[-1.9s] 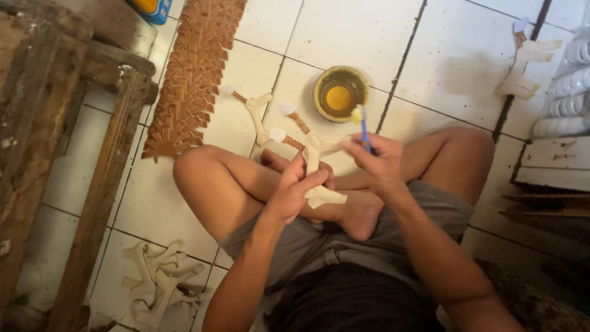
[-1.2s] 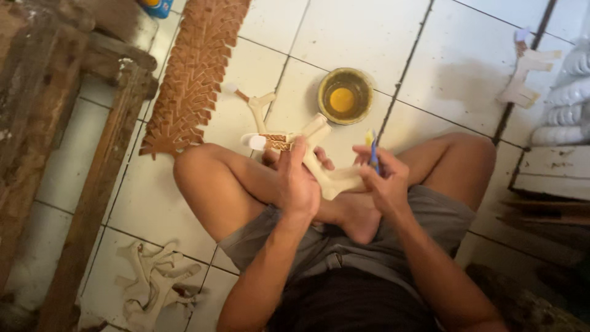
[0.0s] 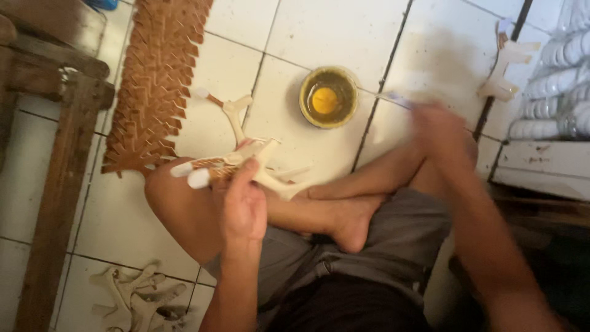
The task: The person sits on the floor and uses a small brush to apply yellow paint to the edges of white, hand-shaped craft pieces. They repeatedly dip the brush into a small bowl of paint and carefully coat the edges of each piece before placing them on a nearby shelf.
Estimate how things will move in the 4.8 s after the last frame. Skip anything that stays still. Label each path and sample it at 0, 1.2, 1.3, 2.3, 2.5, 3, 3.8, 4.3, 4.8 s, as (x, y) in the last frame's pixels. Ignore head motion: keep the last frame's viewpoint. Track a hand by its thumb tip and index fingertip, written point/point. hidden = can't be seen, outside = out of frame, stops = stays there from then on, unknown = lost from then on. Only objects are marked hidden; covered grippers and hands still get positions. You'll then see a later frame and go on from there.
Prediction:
blue toothbrush: (404, 103) (366, 183) (364, 171) (387, 177) (380, 158) (387, 172) (373, 184) (393, 180) (385, 185)
pair of cream sandal straps with brown braid: (262, 172) (322, 229) (324, 229) (326, 221) (325, 222) (308, 181) (287, 188) (284, 192) (283, 192)
left hand: (251, 166)/(242, 144) (321, 209)/(323, 179) (321, 209)/(322, 179) (325, 202)/(319, 166) (324, 198)/(318, 163) (350, 207)/(346, 185) (337, 211)/(340, 185) stops
right hand: (411, 113)/(414, 111) (384, 188)/(378, 172) (384, 181)/(379, 165) (398, 187)/(391, 174) (398, 175)/(391, 164) (367, 189)/(371, 183) (394, 195)/(386, 179) (406, 189)/(398, 173) (400, 195)/(392, 181)

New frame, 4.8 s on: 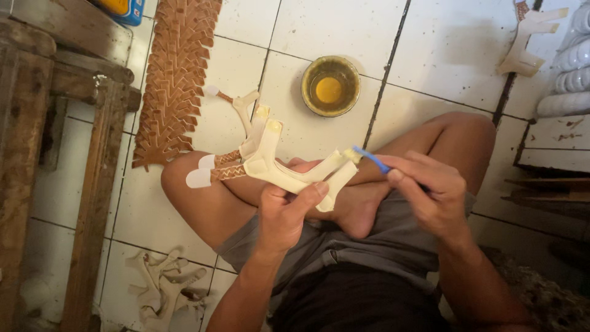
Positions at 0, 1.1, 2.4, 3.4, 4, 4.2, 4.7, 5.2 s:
blue toothbrush: (374, 161) (357, 97) (360, 168) (368, 178) (466, 133) (554, 128) (468, 139) (519, 122)
pair of cream sandal straps with brown braid: (272, 171) (220, 167) (260, 166) (259, 167) (261, 159) (274, 147) (364, 96) (382, 70)
left hand: (323, 186)/(329, 164) (267, 174)/(262, 154) (313, 178)/(314, 154) (314, 177)/(318, 155) (313, 172)/(314, 152) (325, 160)/(324, 141) (405, 130)/(405, 114) (409, 106)/(406, 92)
right hand: (390, 171)/(380, 157) (377, 104)/(375, 97) (382, 180)/(372, 165) (388, 188)/(383, 172) (471, 146)/(458, 148) (548, 143)/(531, 128) (483, 152)/(493, 136) (515, 130)/(506, 119)

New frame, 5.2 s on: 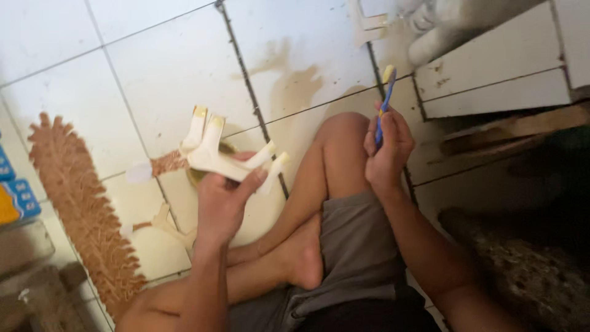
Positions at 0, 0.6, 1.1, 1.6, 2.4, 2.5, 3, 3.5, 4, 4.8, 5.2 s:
blue toothbrush: (384, 103) (383, 109) (378, 111) (374, 111) (372, 111) (372, 112) (370, 112) (371, 111) (371, 108) (374, 96) (377, 89)
pair of cream sandal straps with brown braid: (218, 161) (361, 20) (361, 16) (359, 13) (359, 14) (359, 13) (362, 11) (367, 16) (361, 27) stops
left hand: (264, 173)/(257, 159) (369, 59)/(373, 33) (367, 50)/(359, 37) (356, 27)/(351, 40) (364, 29)/(349, 41) (366, 29)/(350, 40) (365, 27)/(351, 31) (366, 28)/(354, 33) (362, 38)/(350, 47) (262, 126)/(251, 116) (187, 228)/(172, 228)
right hand: (385, 114)/(374, 105) (387, 119)/(372, 109) (378, 126)/(367, 115) (376, 124)/(363, 114) (374, 125)/(361, 115) (374, 125)/(361, 116) (372, 126)/(359, 118) (374, 127)/(360, 118) (375, 122)/(361, 115) (378, 114)/(365, 106) (381, 105)/(374, 103)

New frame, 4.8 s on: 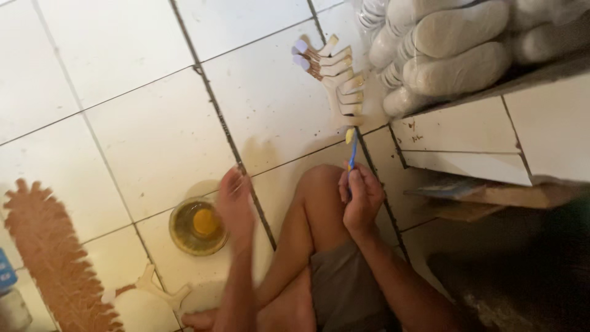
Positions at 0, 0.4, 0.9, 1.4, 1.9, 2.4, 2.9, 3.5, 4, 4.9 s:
blue toothbrush: (352, 154) (356, 144) (340, 166) (207, 224) (274, 182) outside (237, 315) (270, 287) (247, 321) outside
cream sandal strap with brown braid: (153, 288) (153, 288) (149, 280) outside outside outside outside outside outside outside
left hand: (245, 180)/(235, 170) (174, 283)/(159, 284) (159, 277)/(153, 279) outside outside outside outside outside outside outside
right hand: (358, 172)/(345, 163) (360, 158)/(354, 156) (342, 175)/(341, 180) (219, 224)/(216, 218) (294, 194)/(286, 184) outside (258, 324)/(241, 319) (265, 309)/(265, 307) (267, 323)/(252, 314) outside

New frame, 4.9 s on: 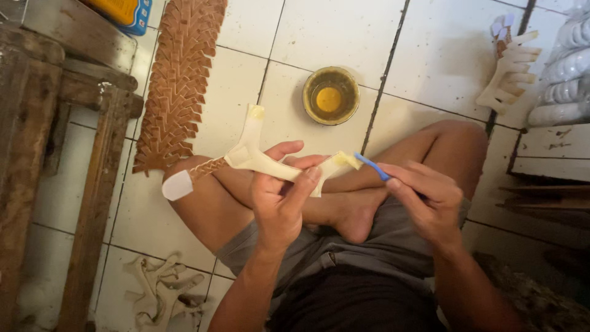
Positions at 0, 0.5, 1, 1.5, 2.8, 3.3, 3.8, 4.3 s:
blue toothbrush: (372, 167) (577, 203) (446, 169) (481, 127) (494, 136) (493, 133) (495, 125) (386, 60)
cream sandal strap with brown braid: (261, 161) (270, 145) (294, 148) (333, 105) (479, 84) (484, 91) stops
left hand: (312, 171)/(300, 144) (321, 158)/(310, 136) (346, 176)/(341, 166) (347, 113)/(351, 95) (474, 87)/(466, 91) (469, 85)/(464, 84) (294, 141)/(290, 137) (139, 274)/(142, 268)
right hand: (391, 178)/(384, 162) (566, 206)/(549, 197) (456, 180)/(447, 165) (480, 145)/(478, 133) (482, 153)/(476, 140) (481, 152)/(473, 139) (487, 145)/(476, 134) (389, 74)/(381, 75)

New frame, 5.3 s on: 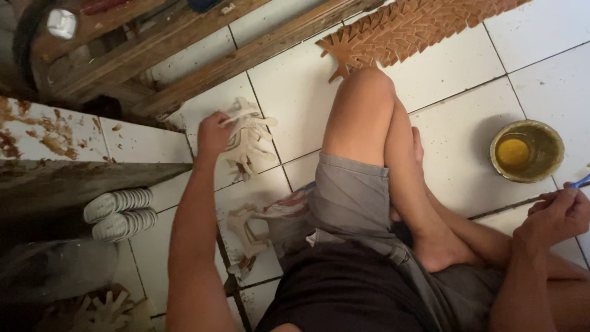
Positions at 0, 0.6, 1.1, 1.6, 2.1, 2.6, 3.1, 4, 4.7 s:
blue toothbrush: (579, 184) (560, 181) (543, 178) (538, 190) stops
cream sandal strap with white tab: (240, 116) (221, 105) (357, 110) (364, 155) (361, 151) (372, 174) (405, 162) (274, 124) hidden
left hand: (232, 121)/(229, 117) (233, 99)/(227, 86) (334, 131)/(342, 130) (352, 165)/(374, 146) (337, 136)/(327, 107) (389, 152)/(389, 151) (429, 133)/(425, 136) (287, 94)/(287, 99) (269, 107)/(262, 99)
right hand: (569, 192)/(559, 185) (547, 190)/(556, 181) (528, 181)/(561, 171) (394, 146)/(397, 126) (417, 135)/(406, 137) (422, 157)/(422, 133) (535, 163)/(529, 162) outside outside

